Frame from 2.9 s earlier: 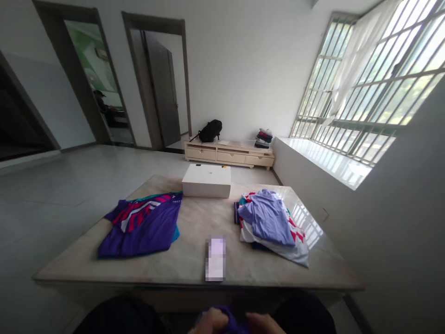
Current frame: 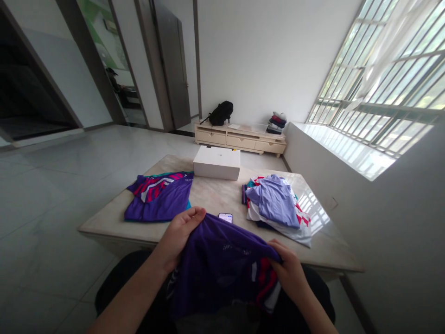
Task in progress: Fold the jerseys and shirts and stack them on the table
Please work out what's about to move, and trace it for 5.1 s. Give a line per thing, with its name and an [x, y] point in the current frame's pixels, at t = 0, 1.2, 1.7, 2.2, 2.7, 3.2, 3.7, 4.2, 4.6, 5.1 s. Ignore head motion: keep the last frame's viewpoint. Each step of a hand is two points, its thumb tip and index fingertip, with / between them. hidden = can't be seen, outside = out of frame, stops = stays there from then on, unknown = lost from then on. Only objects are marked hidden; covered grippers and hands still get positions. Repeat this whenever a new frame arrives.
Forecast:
purple jersey with pink and white stripes: [222, 264] [248, 285] [252, 285] [242, 273] [244, 267] [243, 277] [238, 290] [242, 287] [243, 284] [240, 299]
left hand: [209, 211]/[207, 220] [238, 300]/[249, 291] [194, 276]/[213, 271] [204, 248]/[212, 242] [203, 248]/[210, 248] [205, 262]/[202, 272] [203, 285]/[202, 285] [245, 298]/[240, 308] [233, 296]/[238, 302] [229, 299]/[245, 296]
right hand: [266, 254]/[258, 251] [275, 300]/[263, 270] [311, 289]/[288, 258] [288, 270]/[270, 260] [288, 257]/[273, 249] [292, 275]/[280, 270] [287, 281]/[281, 282] [239, 296]/[237, 317] [242, 292]/[231, 315] [240, 309]/[234, 317]

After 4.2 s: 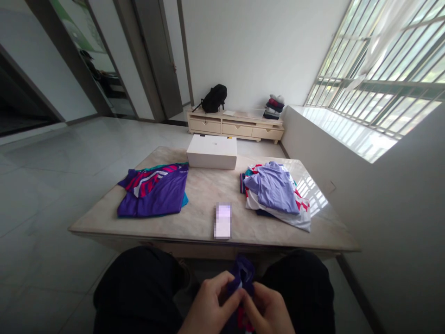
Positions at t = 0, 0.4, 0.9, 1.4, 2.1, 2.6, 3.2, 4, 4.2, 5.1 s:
purple jersey with pink and white stripes: [242, 278] [244, 276] [241, 290] [244, 305] [258, 268] [332, 53] [274, 205] [265, 198] [265, 199] [267, 215]
left hand: [245, 290]/[241, 298] [233, 288]/[239, 293] [230, 292]/[245, 288] [229, 298]/[242, 307] [246, 217]/[251, 223] outside [282, 231]/[279, 235] [259, 228]/[264, 220] [260, 226]/[262, 218] [266, 167]/[270, 169]
right hand: [240, 289]/[239, 307] [242, 286]/[232, 306] [241, 301]/[236, 307] [254, 306]/[253, 302] [280, 246]/[272, 233] outside [297, 250]/[288, 244] [275, 218]/[274, 221] [278, 214]/[279, 215] [305, 178]/[303, 178]

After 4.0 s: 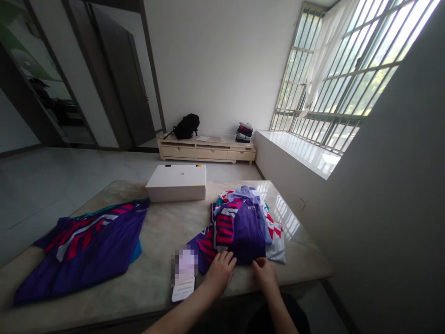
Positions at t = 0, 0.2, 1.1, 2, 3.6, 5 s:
purple jersey with pink and white stripes: [238, 232] [239, 233] [228, 268] [242, 219] stops
left hand: [233, 273]/[238, 261] [234, 270]/[237, 258] [225, 205]/[231, 205] [221, 252]/[229, 240] unknown
right hand: [250, 256]/[250, 259] [253, 250]/[254, 250] [265, 212]/[264, 212] [264, 242]/[264, 244] unknown

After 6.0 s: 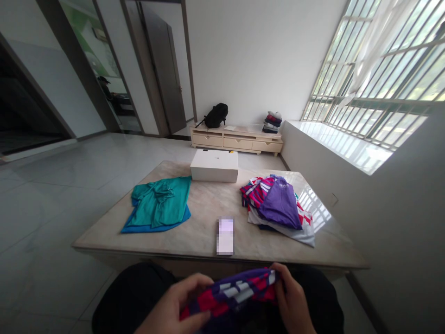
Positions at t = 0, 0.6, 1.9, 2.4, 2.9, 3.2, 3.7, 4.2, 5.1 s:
purple jersey with pink and white stripes: [233, 295] [244, 260] [238, 307] [248, 309] [250, 296] [251, 294] [246, 285] [240, 295] [233, 304]
left hand: [213, 318]/[217, 291] [198, 244]/[183, 268] [236, 271]/[236, 284] [220, 317]/[232, 309] [196, 306]/[207, 297] [203, 312]/[210, 299] [205, 260]/[199, 276] [245, 299]/[238, 307] [222, 297]/[227, 297]
right hand: [276, 278]/[269, 269] [295, 241]/[289, 237] [243, 312]/[235, 277] [264, 277]/[256, 279] [293, 261]/[289, 260] [296, 263]/[292, 262] [287, 261]/[286, 268] [242, 304]/[243, 309] [244, 297]/[245, 298]

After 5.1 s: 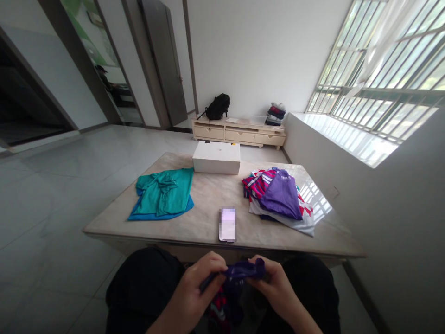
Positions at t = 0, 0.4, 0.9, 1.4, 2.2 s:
purple jersey with pink and white stripes: [235, 283] [249, 260] [290, 170] [323, 129] [282, 208]
left hand: [225, 276]/[229, 276] [229, 219]/[233, 217] [304, 74]/[305, 72] [325, 101]/[327, 101] [275, 202]/[280, 199]
right hand: [245, 278]/[246, 278] [275, 251]/[259, 233] [333, 100]/[326, 94] [347, 130]/[344, 126] [298, 201]/[298, 194]

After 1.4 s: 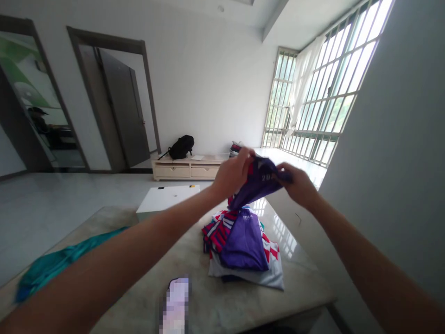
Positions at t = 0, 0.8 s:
purple jersey with pink and white stripes: [256, 181] [246, 264]
left hand: [249, 159]/[252, 157] [238, 257]/[243, 252]
right hand: [275, 179]/[272, 176] [262, 249]/[262, 240]

